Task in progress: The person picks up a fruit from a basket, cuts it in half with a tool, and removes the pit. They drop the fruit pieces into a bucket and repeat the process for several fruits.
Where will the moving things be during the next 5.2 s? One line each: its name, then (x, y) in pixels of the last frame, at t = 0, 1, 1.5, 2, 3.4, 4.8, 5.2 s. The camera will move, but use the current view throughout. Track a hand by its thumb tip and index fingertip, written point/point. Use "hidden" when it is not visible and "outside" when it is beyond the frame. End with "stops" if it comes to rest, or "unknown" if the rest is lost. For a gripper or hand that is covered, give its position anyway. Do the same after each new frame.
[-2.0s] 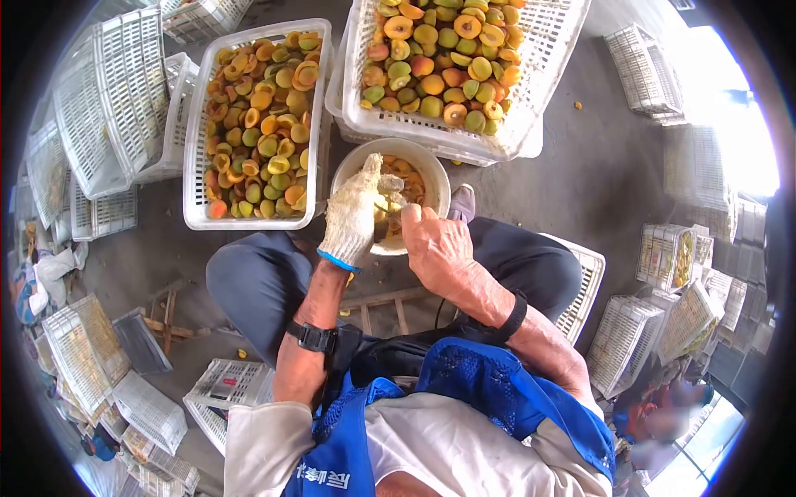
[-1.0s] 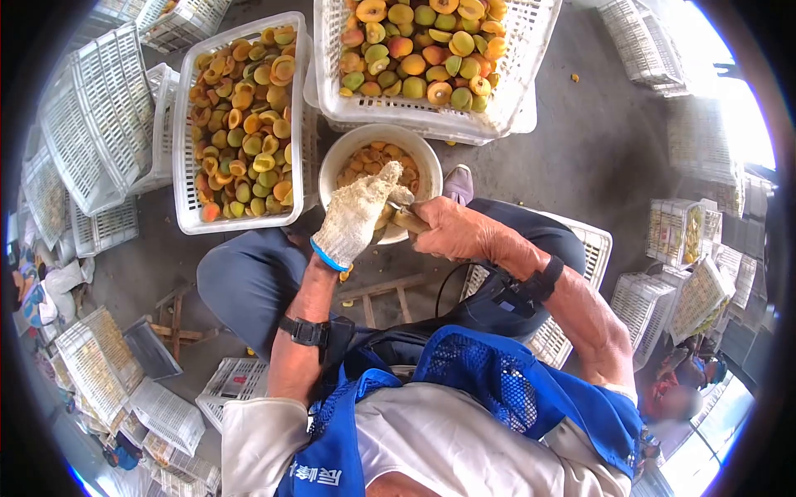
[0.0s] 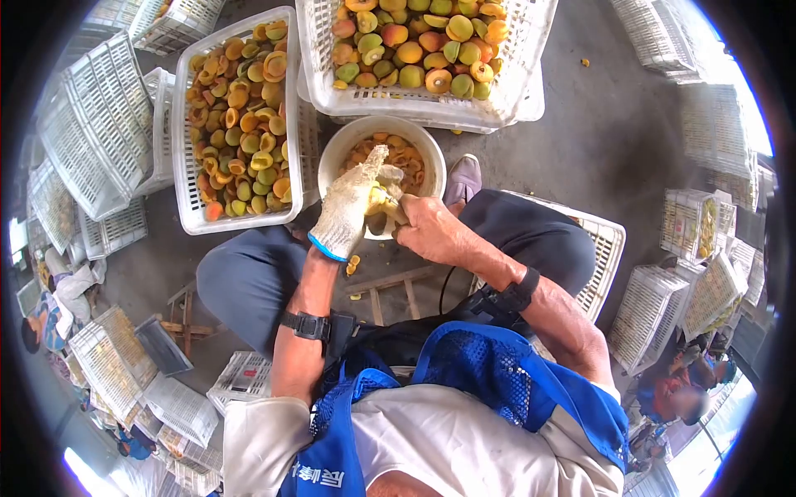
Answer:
wooden-handled pitting tool: (393, 209) (380, 216) (371, 210) (433, 55) (381, 143) (389, 164) (401, 159)
yellow-green peach half: hidden hidden hidden hidden (348, 134) (381, 149) (384, 145)
left hand: (379, 180)/(385, 155) (353, 154)/(369, 159) (264, 150)/(260, 128) (311, 143)/(310, 112) (322, 108)/(348, 116) (370, 138)/(356, 104) (376, 144)/(376, 104)
right hand: (401, 228)/(406, 217) (387, 249)/(386, 249) (380, 235)/(378, 216) (417, 67)/(423, 56) (396, 172)/(404, 151) (401, 184)/(410, 169) (423, 183)/(426, 168)

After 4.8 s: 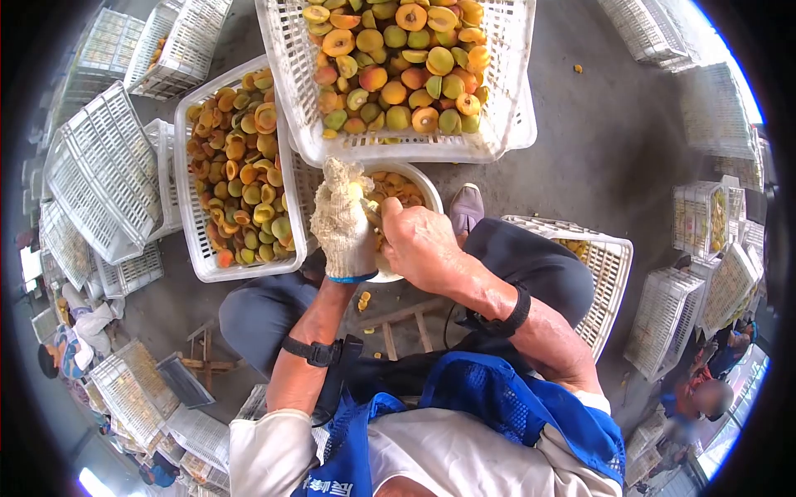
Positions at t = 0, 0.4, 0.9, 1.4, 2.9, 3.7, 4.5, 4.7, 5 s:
wooden-handled pitting tool: (377, 220) (389, 214) (387, 221) (389, 218) (383, 235) (366, 230) (364, 61) (346, 55) (352, 90)
yellow-green peach half: (368, 205) (371, 200) (371, 199) (379, 211) (368, 214) (314, 195) hidden hidden hidden
left hand: (357, 196)/(340, 163) (364, 201)/(360, 160) (368, 200)/(364, 174) (367, 181)/(378, 182) (371, 214)/(374, 174) (291, 165)/(320, 170) (267, 165)/(287, 176) (248, 169)/(280, 177) (268, 183)/(294, 173)
right hand: (391, 239)/(398, 223) (413, 235)/(414, 220) (402, 247)/(406, 233) (409, 243)/(411, 226) (396, 255)/(400, 243) (384, 258)/(389, 242) (354, 85)/(374, 71) (341, 74)/(361, 62) (333, 117)/(356, 110)

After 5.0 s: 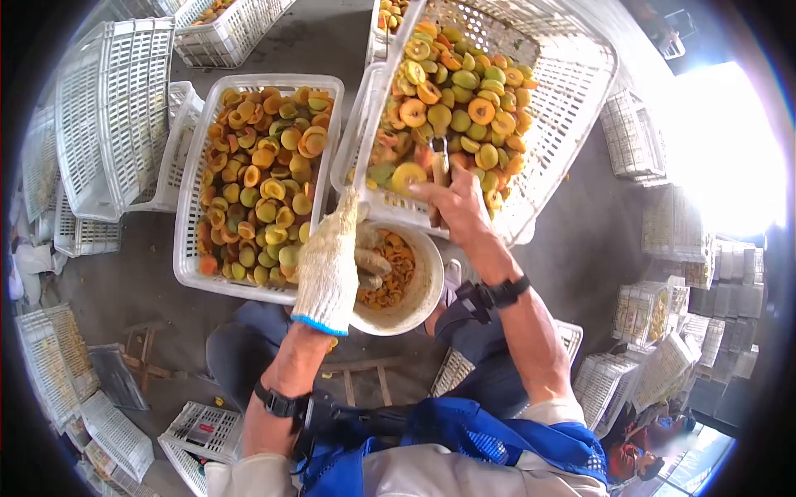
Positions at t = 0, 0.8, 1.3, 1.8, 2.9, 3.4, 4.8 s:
wooden-handled pitting tool: (440, 165) (433, 258) (410, 259) (431, 276) (417, 266) (400, 273) (398, 291)
yellow-green peach half: (408, 179) (389, 239) (392, 241) (405, 255) (409, 249) (376, 245) (395, 289)
left hand: (351, 220)/(360, 216) (391, 227)/(393, 203) (386, 235)/(391, 237) (404, 238)/(402, 217) (408, 236)/(413, 218) (374, 224)/(375, 213) (378, 281)/(387, 261)
right hand: (420, 182)/(432, 182) (430, 275)/(442, 261) (417, 291)/(425, 276) (438, 307)/(429, 301) (426, 296)/(425, 286) (414, 297)/(422, 288) (400, 312)/(397, 291)

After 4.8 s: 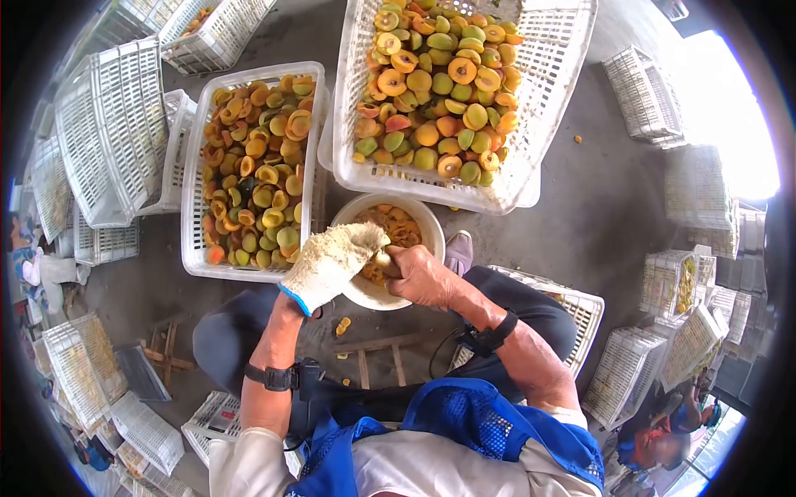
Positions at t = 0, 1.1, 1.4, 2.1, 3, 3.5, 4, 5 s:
wooden-handled pitting tool: (386, 261) (423, 270) (417, 142) (429, 163) (418, 203) (378, 211) (375, 226) (397, 224)
orange peach half: hidden hidden hidden (395, 186) (327, 207) (355, 213) (359, 218) (370, 225)
left hand: (357, 250)/(367, 230) (290, 200)/(300, 196) (307, 187)/(326, 197) (342, 203)/(356, 190) (291, 175)/(333, 170) (327, 186)/(356, 189) (342, 205)/(342, 189) (362, 221)/(354, 184)
right hand: (388, 283)/(386, 262) (431, 280)/(430, 269) (413, 160)/(415, 144) (406, 183)/(410, 168) (403, 228)/(408, 207) (400, 238)/(406, 225) (393, 249)/(399, 238) (416, 252)/(409, 218)

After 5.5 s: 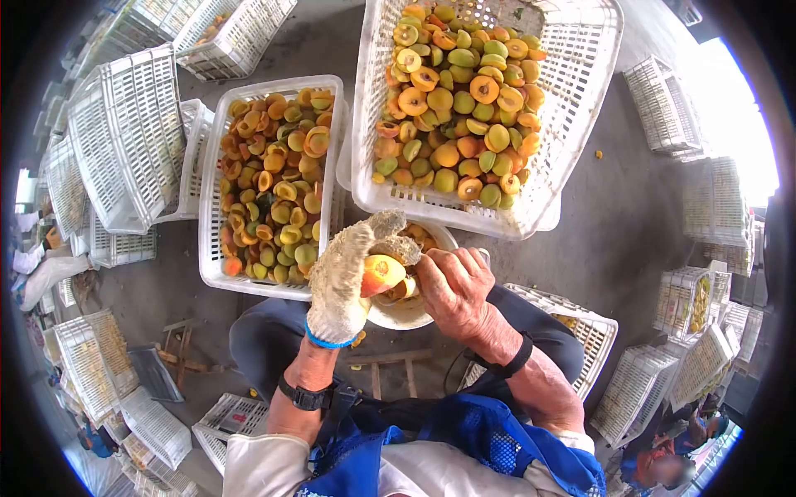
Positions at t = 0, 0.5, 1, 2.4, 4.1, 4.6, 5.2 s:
wooden-handled pitting tool: (412, 268) (408, 258) (409, 250) (410, 260) (416, 296) (527, 215) (499, 126)
orange peach half: (381, 275) (388, 249) (391, 239) (390, 241) (331, 241) (318, 231) (305, 220)
left hand: (385, 262)/(383, 224) (378, 245)/(378, 205) (384, 237)/(382, 204) (385, 252)/(391, 226) (331, 236)/(333, 207) (307, 218)/(310, 181) (370, 239)/(380, 206)
right hand: (422, 280)/(420, 261) (423, 271)/(426, 260) (426, 271)/(430, 264) (414, 285)/(423, 268) (425, 316)/(436, 304) (507, 226)/(511, 228) (495, 149)/(503, 129)

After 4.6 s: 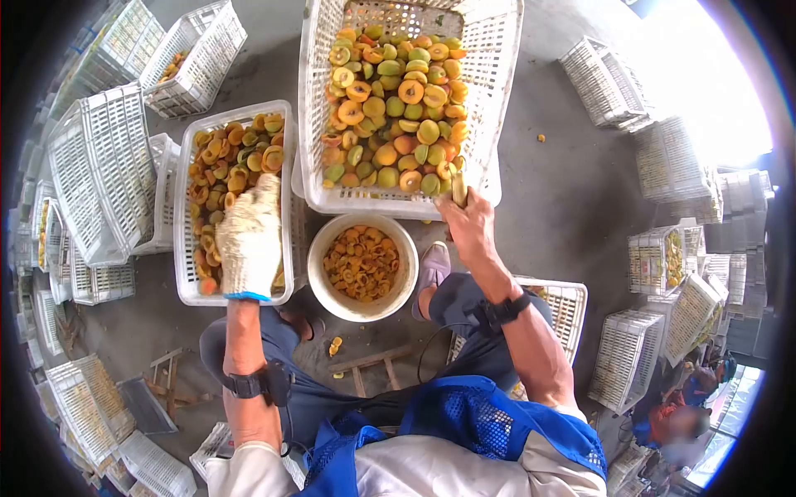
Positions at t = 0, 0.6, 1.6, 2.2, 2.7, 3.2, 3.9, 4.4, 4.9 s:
wooden-handled pitting tool: (459, 188) (427, 121) (374, 220) (353, 245) (371, 264) (372, 262) (371, 270) (377, 268) (367, 282)
yellow peach half: hidden hidden (330, 242) (339, 241) (350, 253) (354, 246) (353, 259) (361, 259) (336, 249)
left hand: (267, 212)/(267, 181) (321, 227)/(327, 197) (311, 215)/(336, 213) (329, 227)/(334, 218) (344, 230)/(354, 224) (352, 246)/(351, 216) (354, 254)/(362, 228) (360, 250)/(369, 224) (336, 231)/(345, 221)
right hand: (441, 199)/(448, 203) (427, 141)/(432, 123) (367, 244)/(378, 228) (373, 270)/(370, 240) (386, 282)/(393, 273) (379, 282)/(387, 276) (382, 289)/(371, 268) (391, 285)/(391, 278) (389, 285)/(391, 276)

